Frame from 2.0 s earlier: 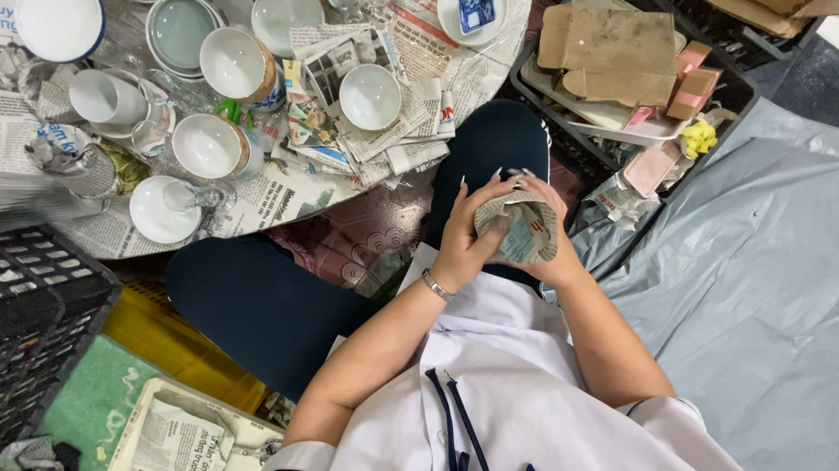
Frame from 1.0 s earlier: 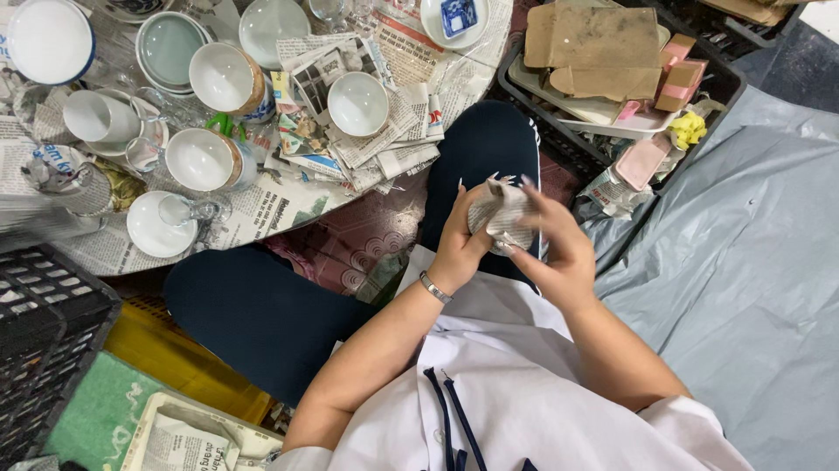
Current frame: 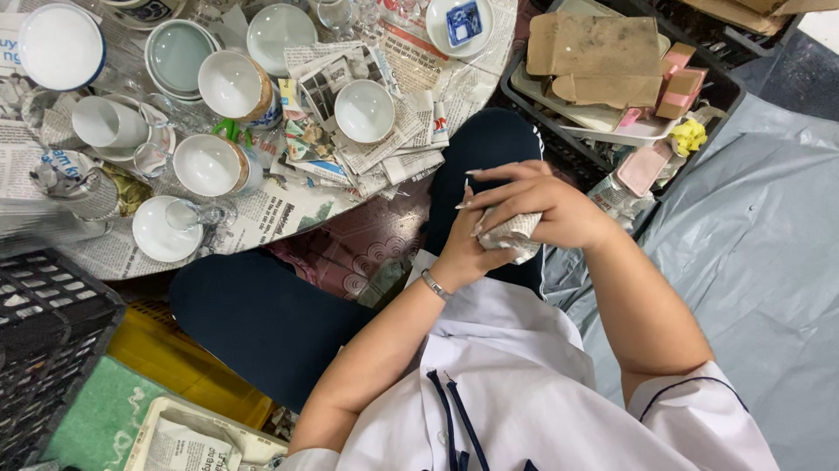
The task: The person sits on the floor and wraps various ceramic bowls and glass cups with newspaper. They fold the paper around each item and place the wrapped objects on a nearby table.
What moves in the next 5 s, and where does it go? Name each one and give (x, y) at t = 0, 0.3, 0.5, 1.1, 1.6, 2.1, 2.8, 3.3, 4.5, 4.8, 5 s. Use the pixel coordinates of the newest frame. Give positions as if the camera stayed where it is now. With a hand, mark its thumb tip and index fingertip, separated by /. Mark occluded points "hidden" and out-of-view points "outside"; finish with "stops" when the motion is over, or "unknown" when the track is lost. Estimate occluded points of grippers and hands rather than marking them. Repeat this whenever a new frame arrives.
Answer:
newspaper-wrapped cup: (510, 233) (518, 237) (509, 239) (524, 239) (499, 226) (520, 229) (442, 277) (396, 255) (465, 247) (487, 260) (485, 266)
left hand: (522, 256)/(518, 204) (532, 267)/(521, 202) (533, 272)/(521, 200) (517, 244)/(529, 214) (491, 242)/(479, 179) (528, 293)/(495, 217) (463, 353)/(391, 293) (402, 271)/(373, 253) (468, 267)/(442, 232) (484, 281)/(469, 244) (486, 285)/(470, 247)
right hand: (502, 242)/(489, 232) (516, 265)/(494, 221) (522, 254)/(501, 217) (520, 249)/(536, 180) (505, 259)/(497, 228) (507, 243)/(509, 222) (470, 234)/(451, 230) (411, 221)/(385, 223) (497, 242)/(467, 200) (498, 276)/(487, 219) (495, 300)/(480, 222)

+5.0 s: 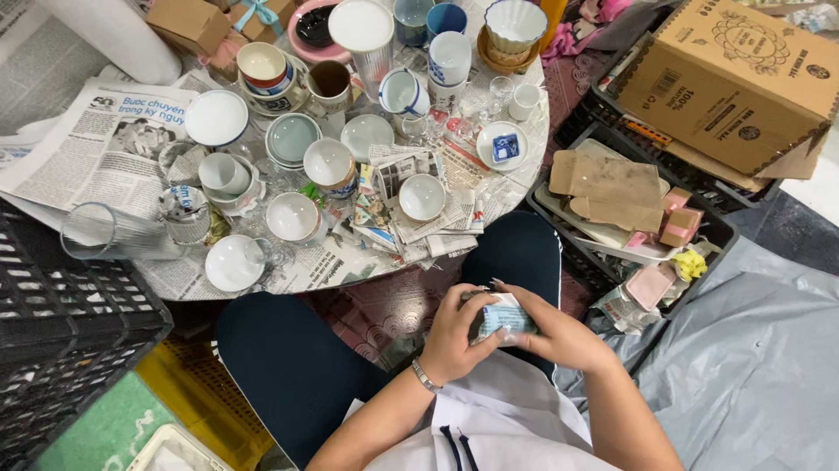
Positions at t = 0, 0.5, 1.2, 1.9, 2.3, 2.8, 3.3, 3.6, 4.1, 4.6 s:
newspaper-wrapped cup: (502, 318) (478, 314) (473, 284) (436, 299) (419, 294) (389, 297) (409, 293) (408, 299) (399, 299) (388, 303)
left hand: (502, 333)/(492, 297) (495, 330)/(484, 290) (392, 288)/(418, 264) (375, 306)/(397, 272) (365, 280)/(384, 252) (362, 283)/(384, 263) (386, 279)/(405, 273) (397, 290)/(413, 280) (380, 287)/(395, 268) (358, 284)/(379, 272)
right hand: (507, 351)/(502, 282) (481, 336)/(473, 275) (446, 314)/(459, 269) (405, 337)/(430, 271) (379, 322)/(413, 250) (391, 334)/(409, 258) (393, 319)/(418, 308) (391, 328)/(416, 317) (403, 326)/(410, 313) (399, 336)/(374, 290)

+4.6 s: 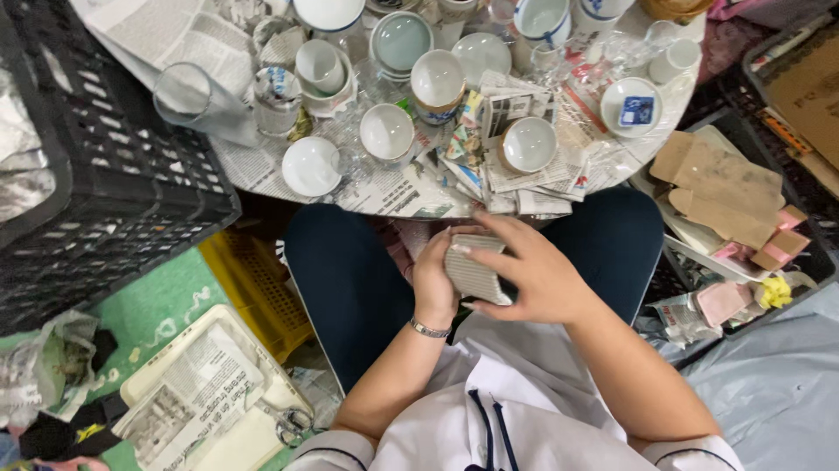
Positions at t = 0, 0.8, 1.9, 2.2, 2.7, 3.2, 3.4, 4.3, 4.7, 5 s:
newspaper-wrapped cup: (478, 267) (518, 240) (494, 275) (502, 273) (613, 148) (587, 126) (573, 121) (599, 121) stops
small white bowl with brown outside: (528, 144) (528, 144) (528, 144) (528, 144) (528, 144) (528, 144) (528, 144) (528, 144) (538, 144) (552, 136)
newspaper sheet with blue headline: (530, 178) (530, 178) (530, 178) (530, 178) (530, 178) (530, 178) (530, 178) (530, 178) (510, 178) (514, 171)
left hand: (445, 236)/(470, 229) (492, 261)/(473, 216) (492, 280)/(487, 232) (495, 273)/(490, 230) (467, 246)/(477, 228) (496, 275)/(496, 254) (495, 276)/(497, 257) (486, 265)/(489, 249) (516, 204)/(502, 177) (504, 202)/(511, 183)
right hand: (485, 305)/(477, 252) (521, 248)/(548, 224) (501, 306)/(498, 221) (505, 285)/(506, 220) (651, 145)/(634, 131) (613, 118)/(606, 110) (601, 108)/(606, 106) (588, 157)/(605, 139) (530, 179)/(529, 166) (551, 168)/(558, 156)

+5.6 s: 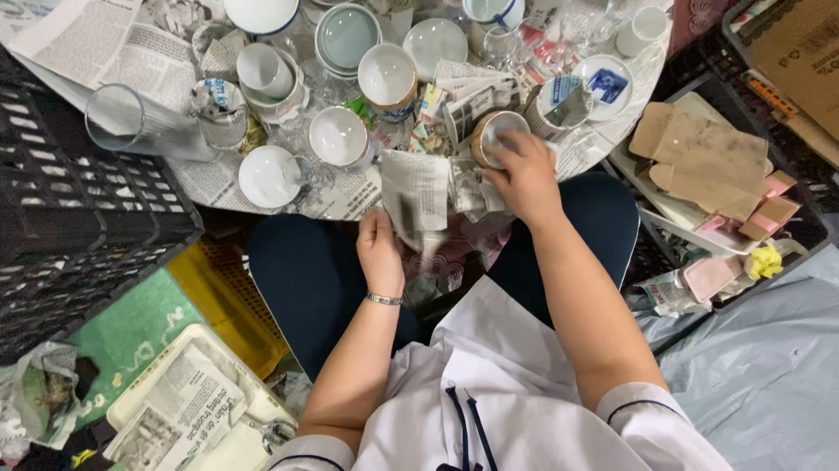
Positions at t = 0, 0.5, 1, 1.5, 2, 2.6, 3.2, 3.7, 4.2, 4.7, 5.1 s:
white bowl with tan patterned band: (388, 76) (388, 76) (388, 76) (388, 76) (388, 76) (388, 76) (388, 76) (388, 76) (388, 76) (399, 69) (464, 112)
newspaper sheet with blue headline: (418, 199) (457, 213) (421, 200) (471, 237) (460, 221) (479, 214) (559, 269) (582, 258) (570, 256) (565, 259) (574, 259)
left hand: (383, 213)/(395, 216) (421, 236)/(431, 238) (406, 230)/(418, 229) (438, 257)/(447, 252) (457, 258)/(441, 226) (400, 252)/(423, 261) (497, 292)/(476, 259) (596, 320)/(615, 260) (527, 301)/(542, 268) (403, 98)/(406, 95) (454, 166)/(464, 163)
right hand: (487, 174)/(491, 148) (465, 228)/(472, 211) (545, 180)/(505, 170) (495, 214)/(493, 191) (505, 195)/(505, 189) (535, 179)/(530, 176) (664, 217)/(668, 217) (704, 274)/(733, 269) (567, 270)/(592, 229) (562, 266)/(590, 228) (567, 266)/(606, 226)

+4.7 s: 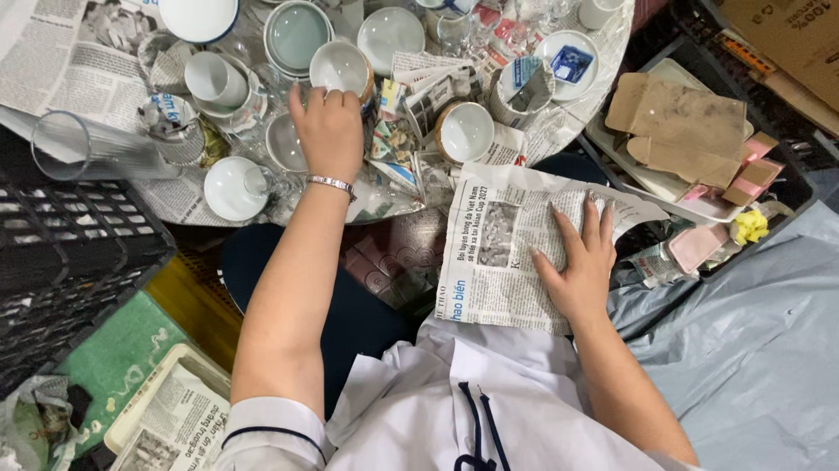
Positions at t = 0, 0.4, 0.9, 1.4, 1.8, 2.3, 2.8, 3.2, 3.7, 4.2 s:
white bowl with tan patterned band: (341, 72) (401, 110) (560, 264) (560, 269) (550, 255) (561, 267) (560, 265) (558, 265) (561, 257) (564, 275)
newspaper sheet with blue headline: (531, 249) (535, 249) (563, 247) (564, 265) (564, 240) (554, 256) (553, 249) (570, 236) (571, 233) (556, 262)
left hand: (349, 102)/(351, 99) (400, 168)/(409, 163) (544, 299)/(550, 295) (544, 300)/(547, 299) (530, 295)/(541, 281) (544, 303)/(547, 284) (544, 324)/(541, 279) (544, 319)/(543, 276) (538, 312)/(548, 283) (526, 321)/(552, 295)
right hand: (533, 254)/(557, 213) (538, 254)/(572, 209) (630, 286)/(636, 268) (575, 366)/(588, 317) (565, 313)/(571, 297) (537, 332)/(539, 324) (566, 311)/(577, 303) (560, 304)/(564, 297) (559, 301)/(570, 296) (602, 313)/(601, 292)

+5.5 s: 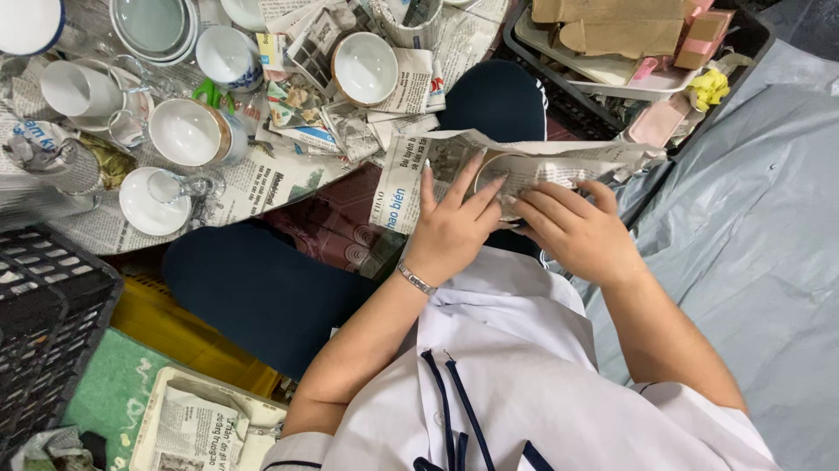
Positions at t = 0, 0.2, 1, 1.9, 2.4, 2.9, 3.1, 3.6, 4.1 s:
newspaper sheet with blue headline: (501, 178) (502, 176) (502, 173) (476, 168) (475, 155) (472, 143) (472, 137) (496, 130) (504, 119)
left hand: (498, 219)/(493, 212) (495, 216)/(489, 213) (503, 218)/(505, 212) (491, 218)/(504, 205) (489, 228)/(487, 203) (493, 216)/(493, 213) (490, 222)/(474, 177) (473, 173)/(466, 153) (449, 186)/(472, 146)
right hand: (526, 230)/(517, 202) (542, 218)/(517, 203) (554, 216)/(565, 190) (523, 237)/(521, 199) (509, 221)/(517, 208) (497, 246)/(526, 214) (493, 225)/(519, 215) (487, 224)/(518, 222) (471, 215)/(507, 209)

